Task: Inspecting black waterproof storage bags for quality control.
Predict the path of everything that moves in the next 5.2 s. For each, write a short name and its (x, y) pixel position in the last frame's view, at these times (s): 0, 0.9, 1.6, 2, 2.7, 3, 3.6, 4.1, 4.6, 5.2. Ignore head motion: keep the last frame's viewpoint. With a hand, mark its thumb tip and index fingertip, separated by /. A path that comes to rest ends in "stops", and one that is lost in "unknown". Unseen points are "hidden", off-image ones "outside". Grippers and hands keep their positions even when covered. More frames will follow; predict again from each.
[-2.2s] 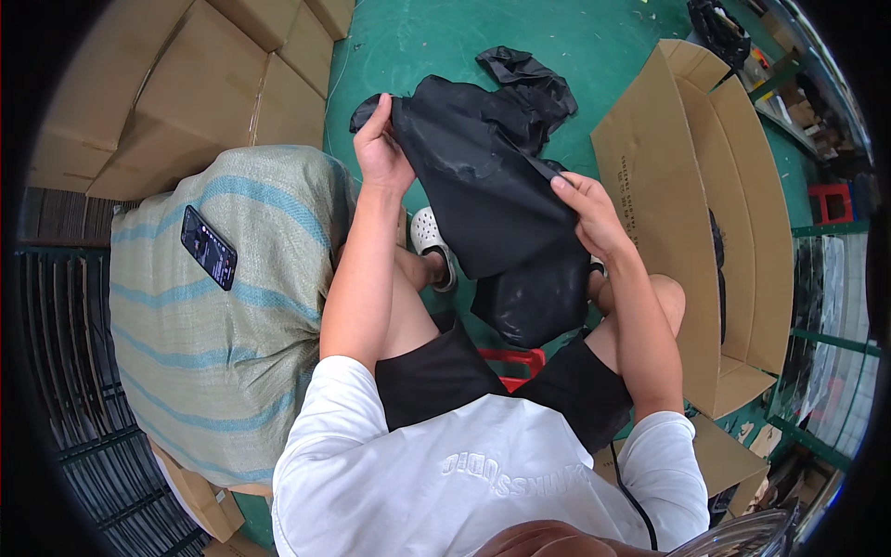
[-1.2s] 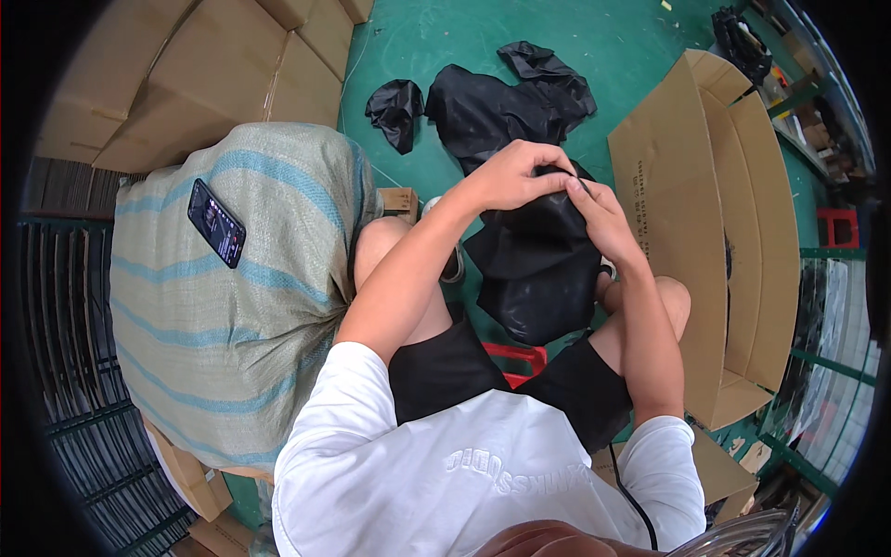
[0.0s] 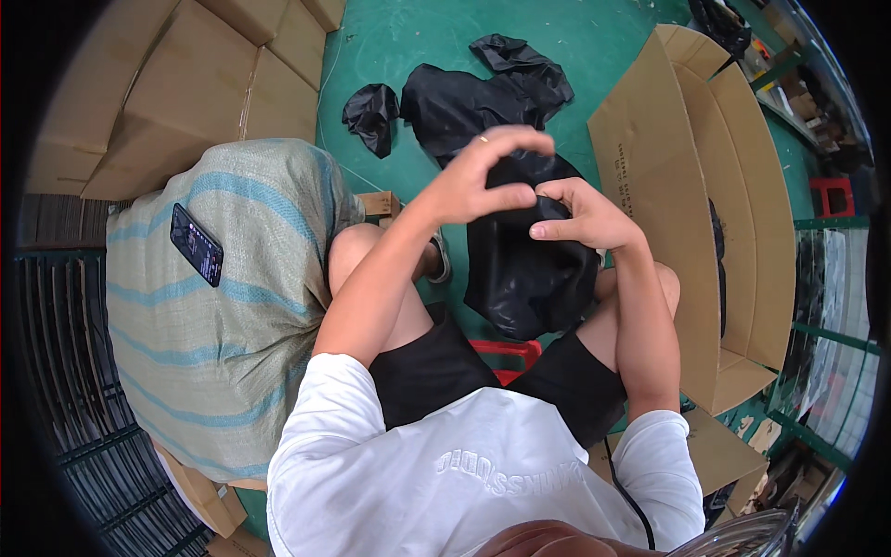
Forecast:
black waterproof bag: (526, 234) (522, 181) (545, 217) (537, 193) (552, 242) (548, 234) (535, 207) (515, 211) (538, 216) (536, 229)
left hand: (532, 193)/(541, 146) (460, 131)/(454, 130) (513, 166)/(504, 180) (452, 126)/(457, 140) (515, 249)/(552, 219) (505, 224)/(538, 188) (477, 193)/(505, 160) (445, 171)/(471, 137) (464, 151)/(484, 125) (468, 147)/(490, 143)
right hand: (534, 236)/(541, 223) (555, 213)/(547, 190) (574, 230)/(573, 213) (621, 203)/(600, 195) (592, 180)/(564, 185) (592, 183)/(565, 187) (613, 164)/(588, 163) (603, 245)/(554, 196) (631, 169)/(606, 156) (631, 165)/(609, 166)

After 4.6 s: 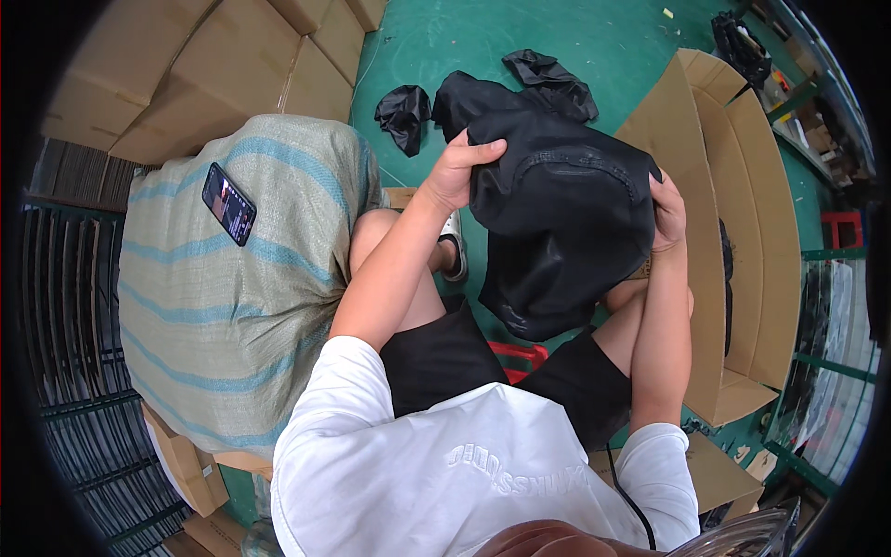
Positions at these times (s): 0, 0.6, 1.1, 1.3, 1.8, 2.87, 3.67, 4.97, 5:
black waterproof bag: (561, 209) (559, 224) (573, 286) (565, 340) (574, 498) (550, 234) (547, 246) stops
left hand: (500, 141)/(518, 122) (503, 139)/(522, 139) (529, 232)/(538, 240) (525, 279)/(531, 285) (497, 410)/(517, 400) (532, 157)/(529, 166) (504, 184)/(501, 192) (490, 269)/(472, 267) (504, 267)/(485, 258)
right hand: (647, 174)/(625, 161) (647, 170)/(627, 171) (642, 258)/(630, 255) (638, 308)/(626, 302) (665, 417)/(668, 407) (586, 175)/(588, 182) (608, 218)/(602, 225) (591, 292)/(608, 292) (592, 284)/(609, 282)

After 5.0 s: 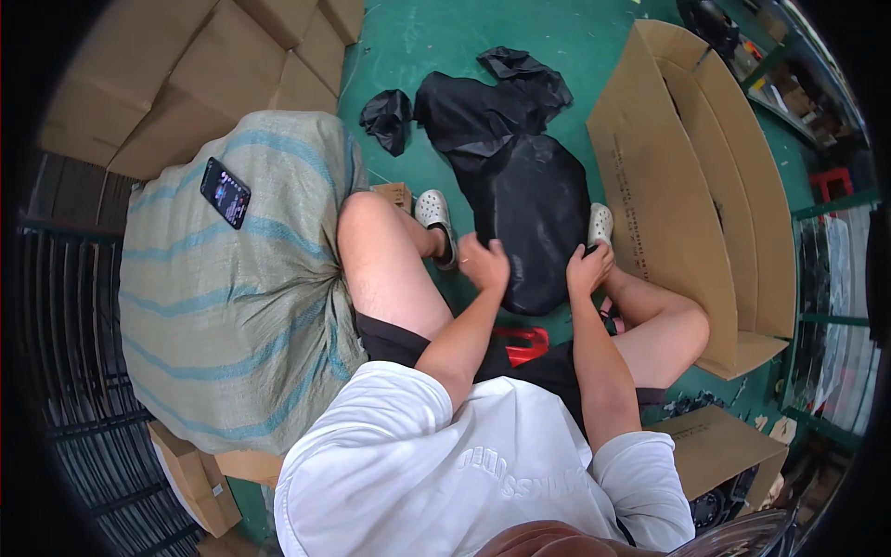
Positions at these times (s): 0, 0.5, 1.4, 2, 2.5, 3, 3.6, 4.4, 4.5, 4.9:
left hand: (492, 247)/(472, 241) (542, 283)/(524, 242) unknown
right hand: (581, 255)/(599, 252) (545, 256)/(556, 239) (545, 257)/(551, 244) stops

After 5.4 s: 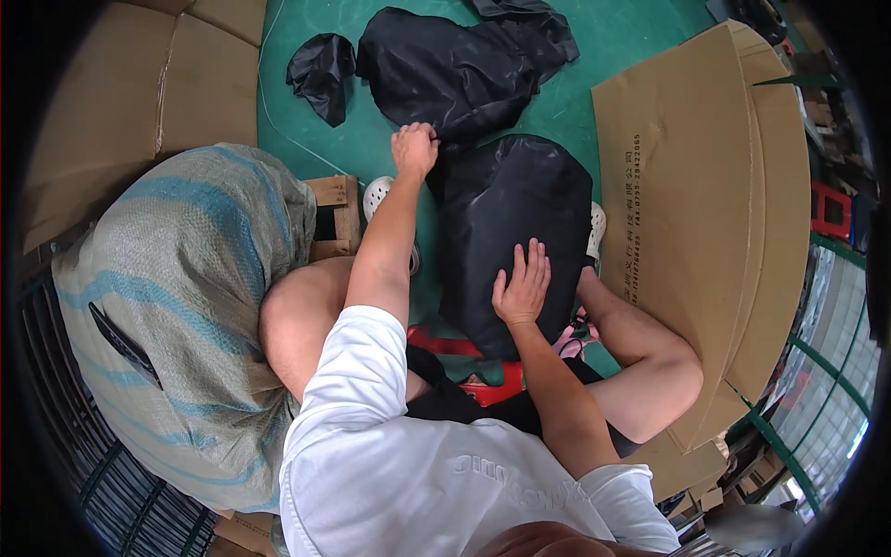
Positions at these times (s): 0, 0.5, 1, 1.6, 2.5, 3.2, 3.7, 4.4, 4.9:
black waterproof bag: (445, 74) (445, 77) (453, 118) (460, 381) (497, 339) (505, 316) (486, 337) (479, 390) (483, 361)
left hand: (435, 142)/(431, 136) (450, 135)/(452, 133) (423, 70)/(414, 71) (684, 436)/(705, 430) (596, 305)/(627, 264) (493, 208)/(513, 177) (528, 253)/(522, 236) (549, 310)/(513, 325) (550, 291)/(522, 305)

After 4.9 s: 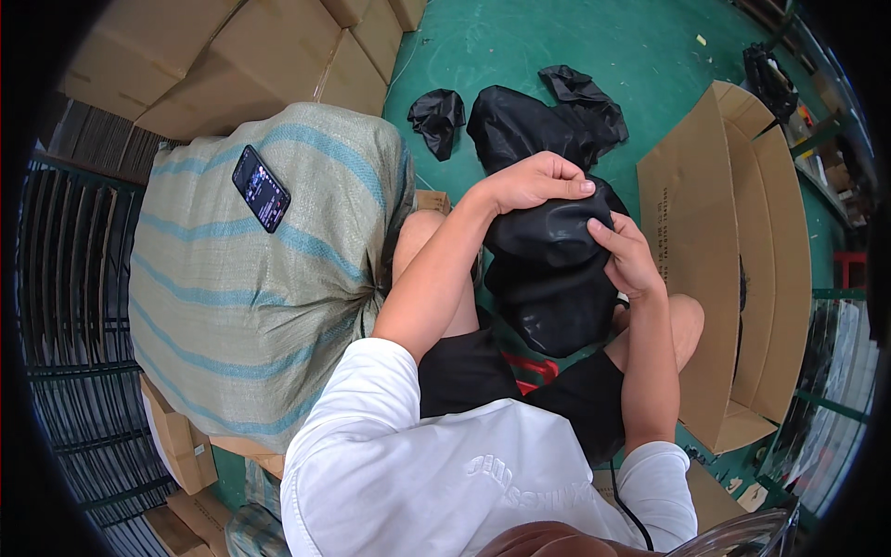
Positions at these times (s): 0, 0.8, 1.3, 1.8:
left hand: (593, 185)/(578, 206) (558, 197)/(578, 177) (565, 176)/(582, 156) (564, 163)/(575, 149)
right hand: (589, 223)/(573, 218) (638, 194)/(612, 182) stops

